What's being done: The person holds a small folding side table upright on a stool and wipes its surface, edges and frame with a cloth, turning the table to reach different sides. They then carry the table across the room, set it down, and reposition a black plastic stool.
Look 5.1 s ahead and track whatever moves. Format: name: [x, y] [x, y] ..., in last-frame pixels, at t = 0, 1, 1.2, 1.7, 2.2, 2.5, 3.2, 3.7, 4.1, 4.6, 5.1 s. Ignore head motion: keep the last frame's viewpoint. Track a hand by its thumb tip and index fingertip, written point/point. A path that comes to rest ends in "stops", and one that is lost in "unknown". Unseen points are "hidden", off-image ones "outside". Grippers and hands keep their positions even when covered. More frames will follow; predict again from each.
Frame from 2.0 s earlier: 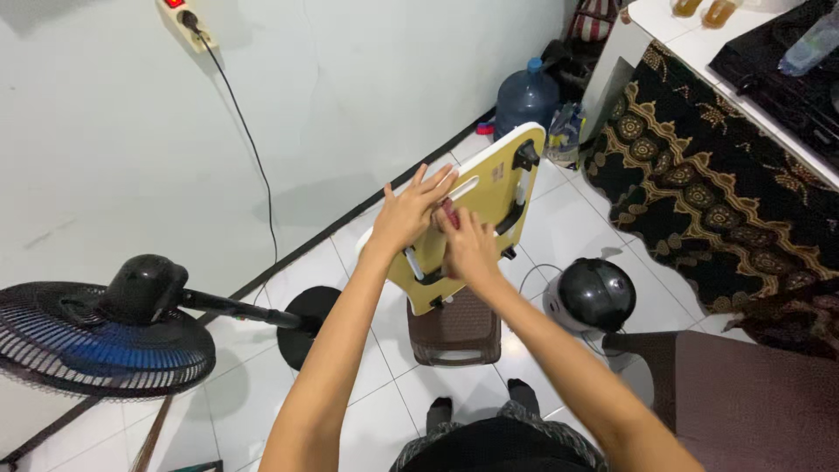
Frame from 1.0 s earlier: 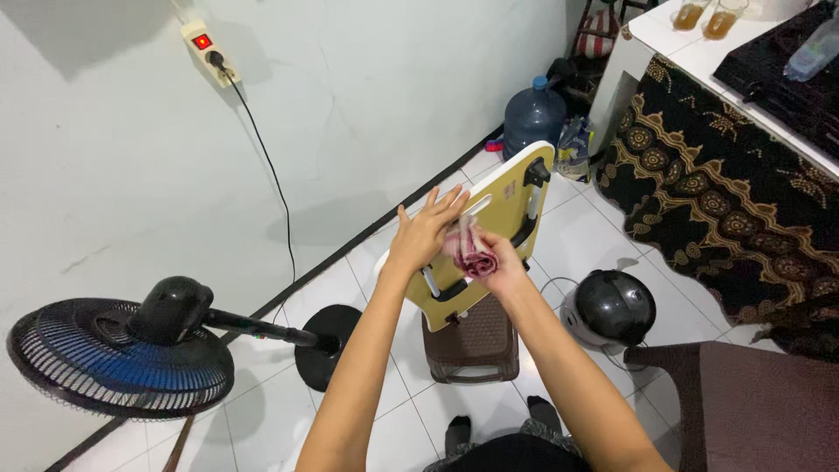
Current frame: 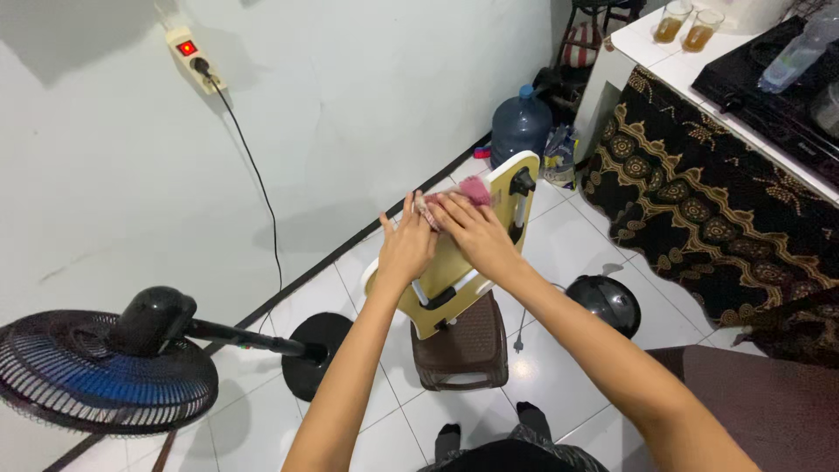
yellow folding table: [459, 246] [461, 243] [466, 243] [478, 226] [479, 217] [476, 217] [476, 215] [456, 221] [451, 226] [455, 220] [454, 211]
red checkered cloth: [459, 197] [491, 181] [530, 157] [523, 230] [519, 229] [522, 227] [526, 194] [475, 251] [490, 239] [460, 236] [445, 234]
left hand: [434, 230]/[427, 207] [443, 234]/[444, 196] [443, 233]/[447, 197] [440, 226]/[448, 192] [443, 222]/[449, 190] [441, 219]/[448, 188] [436, 218]/[443, 184] [424, 222]/[434, 187] [426, 222]/[436, 190] [422, 221]/[431, 187] [419, 214]/[428, 180]
right hand: [466, 224]/[435, 200] [483, 204]/[467, 180] [512, 190]/[493, 161] [531, 209]/[523, 199] [531, 213]/[529, 195] [527, 211]/[527, 196] [533, 196]/[540, 174] [471, 240]/[478, 234] [488, 224]/[493, 218] [443, 245]/[457, 234] [427, 248]/[441, 236]

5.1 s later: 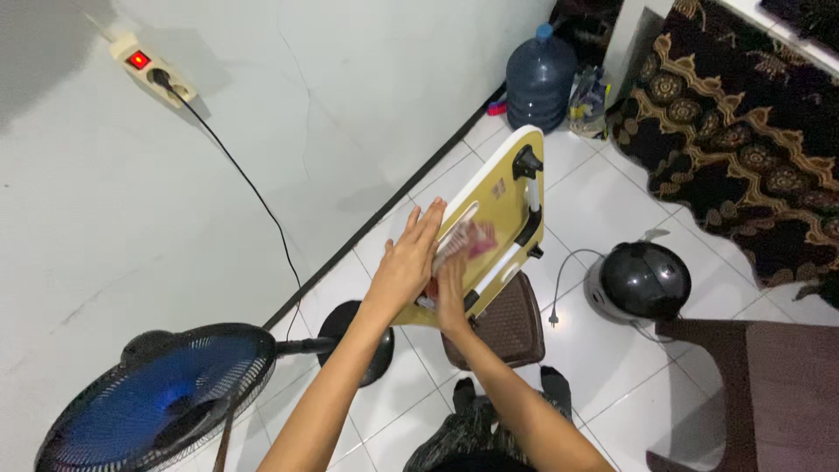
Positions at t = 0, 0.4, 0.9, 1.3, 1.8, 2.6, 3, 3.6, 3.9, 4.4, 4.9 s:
yellow folding table: [477, 236] [473, 236] [471, 240] [473, 236] [477, 239] [489, 244] [489, 242] [494, 232] [494, 229] [493, 238] [491, 247]
red checkered cloth: [467, 244] [507, 224] [510, 208] [477, 207] [512, 186] [570, 132] [545, 212] [542, 239] [513, 279] [478, 319] [496, 227]
left hand: [435, 243]/[440, 201] [435, 241]/[441, 200] [440, 242]/[441, 201] [443, 240]/[442, 202] [441, 254]/[448, 209] [443, 260]/[453, 214] [441, 255]/[450, 209] stops
right hand: [448, 265]/[462, 243] [496, 211]/[509, 201] [485, 215]/[504, 198] [444, 236]/[470, 201] [483, 205]/[505, 174] [573, 158]/[571, 150] [548, 192]/[545, 178] [547, 214]/[542, 201] [521, 254]/[520, 241] [487, 295]/[484, 284] [478, 232]/[495, 210]

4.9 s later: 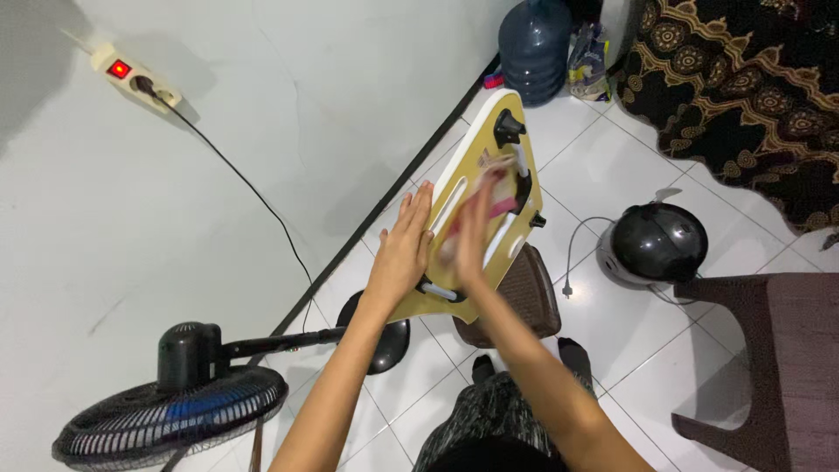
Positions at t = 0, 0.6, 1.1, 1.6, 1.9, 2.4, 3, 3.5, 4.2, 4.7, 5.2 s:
yellow folding table: [477, 220] [475, 215] [473, 215] [474, 216] [466, 218] [462, 219] [463, 224] [463, 223] [466, 243] [467, 238] [459, 233]
red checkered cloth: [486, 201] [480, 184] [492, 190] [465, 260] [466, 212] [454, 206] [459, 212] [449, 270] [460, 300] [455, 316] [451, 312]
left hand: [428, 233]/[428, 185] [429, 236]/[430, 191] [428, 237]/[427, 191] [432, 230]/[427, 188] [440, 228]/[427, 187] [438, 229]/[427, 188] [444, 237]/[428, 195] [427, 235]/[429, 193] [444, 250]/[436, 202] [437, 244]/[432, 199] [424, 237]/[425, 194]
right hand: [468, 208]/[485, 183] [452, 207]/[473, 171] [467, 208]/[486, 176] [457, 251]/[469, 239] [438, 242]/[453, 204] [426, 250]/[438, 205] [431, 251]/[444, 210] [450, 293]/[435, 272] [471, 305]/[461, 282] [430, 344]/[437, 311] [415, 339]/[432, 306]

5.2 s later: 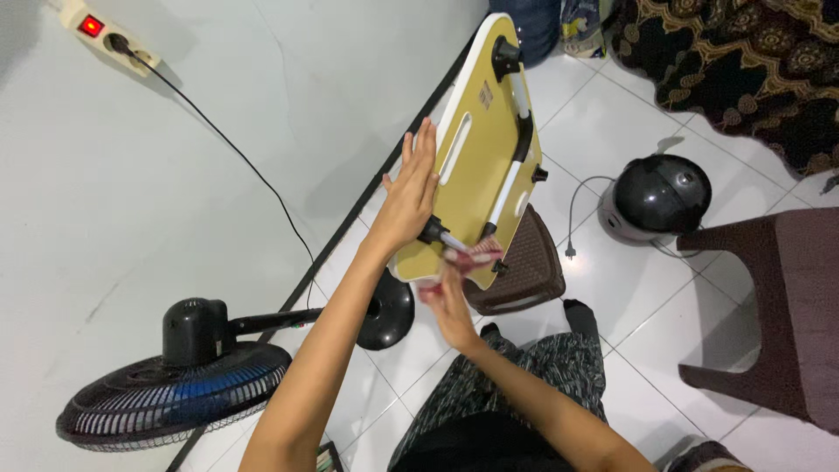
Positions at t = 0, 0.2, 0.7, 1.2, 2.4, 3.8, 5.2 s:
yellow folding table: [472, 165] [471, 154] [478, 156] [475, 158] [474, 163] [472, 157] [489, 125]
red checkered cloth: [463, 262] [465, 262] [466, 260] [470, 263] [482, 268] [570, 192] [514, 117]
left hand: [435, 172]/[433, 125] [435, 168]/[431, 120] [441, 174]/[439, 126] [437, 173]/[433, 125] [438, 177]/[435, 129] [422, 174]/[422, 122] [444, 178]/[448, 107]
right hand: [427, 293]/[443, 258] [418, 300]/[442, 262] [410, 317]/[435, 268] [440, 292]/[452, 262] [503, 243]/[497, 238] [614, 189]/[583, 183] [507, 117]/[504, 106]

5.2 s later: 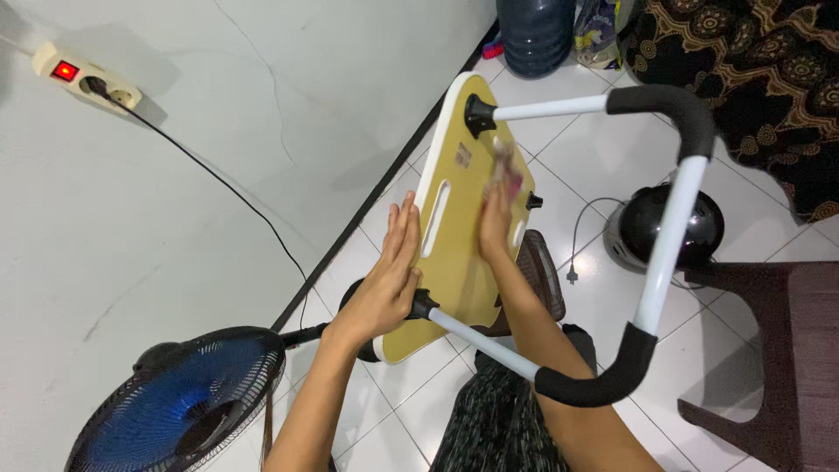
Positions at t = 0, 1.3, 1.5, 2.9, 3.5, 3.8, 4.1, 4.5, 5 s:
yellow folding table: [461, 223] [473, 230] [478, 232] [454, 273] [457, 272] [465, 277] [464, 276] [465, 277] [453, 276]
red checkered cloth: [505, 177] [490, 288] [464, 313] [653, 113] [708, 170] [707, 209] [680, 275] [680, 281] [688, 319]
left hand: [413, 275]/[416, 206] [419, 277]/[429, 213] [429, 278]/[443, 217] [422, 277]/[441, 224] [419, 273]/[435, 220] [428, 278]/[445, 223] [426, 276]/[444, 224] [426, 277]/[451, 230] [419, 277]/[435, 227]
right hand: [496, 180]/[496, 163] [485, 276]/[493, 258] [454, 305]/[463, 287] [552, 139]/[550, 105] [688, 132]/[707, 88] [748, 181]/[764, 145] [702, 265]/[711, 242] [690, 248]/[692, 237] [659, 314]/[674, 285]

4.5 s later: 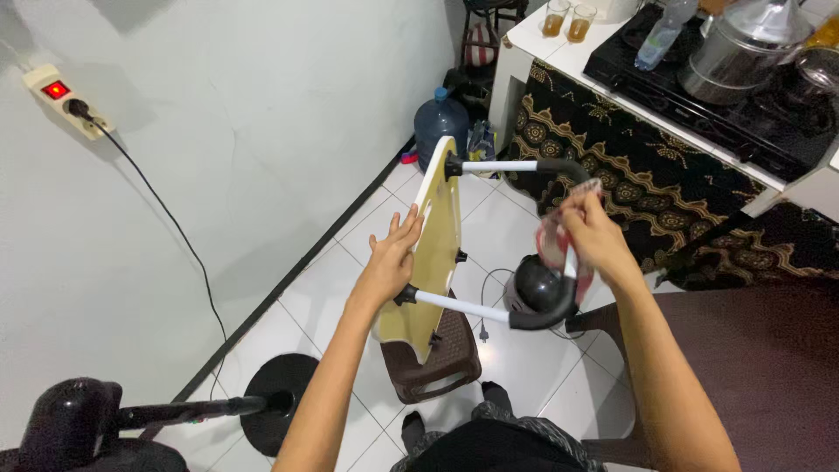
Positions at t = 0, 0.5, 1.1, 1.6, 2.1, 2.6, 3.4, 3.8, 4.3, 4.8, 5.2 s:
red checkered cloth: [564, 236] [571, 240] [495, 308] [537, 320] [536, 320] [509, 322] [529, 331] [555, 292] [579, 257] [581, 244] [532, 279]
left hand: [402, 255]/[424, 215] [397, 255]/[414, 212] [426, 271]/[430, 218] [431, 263]/[450, 222] [438, 266]/[463, 223] [430, 267]/[453, 226] [403, 259]/[432, 217] [395, 262]/[429, 222] [394, 255]/[423, 209] [403, 257]/[441, 217] [404, 256]/[437, 215]
right hand: [565, 212]/[565, 211] [558, 236]/[561, 226] [442, 308]/[432, 283] [489, 318]/[481, 294] [492, 323]/[492, 306] [471, 322]/[459, 294] [541, 351]/[523, 318] [568, 303]/[536, 286] [577, 285]/[542, 271] [585, 261]/[561, 250] [542, 296]/[518, 277]

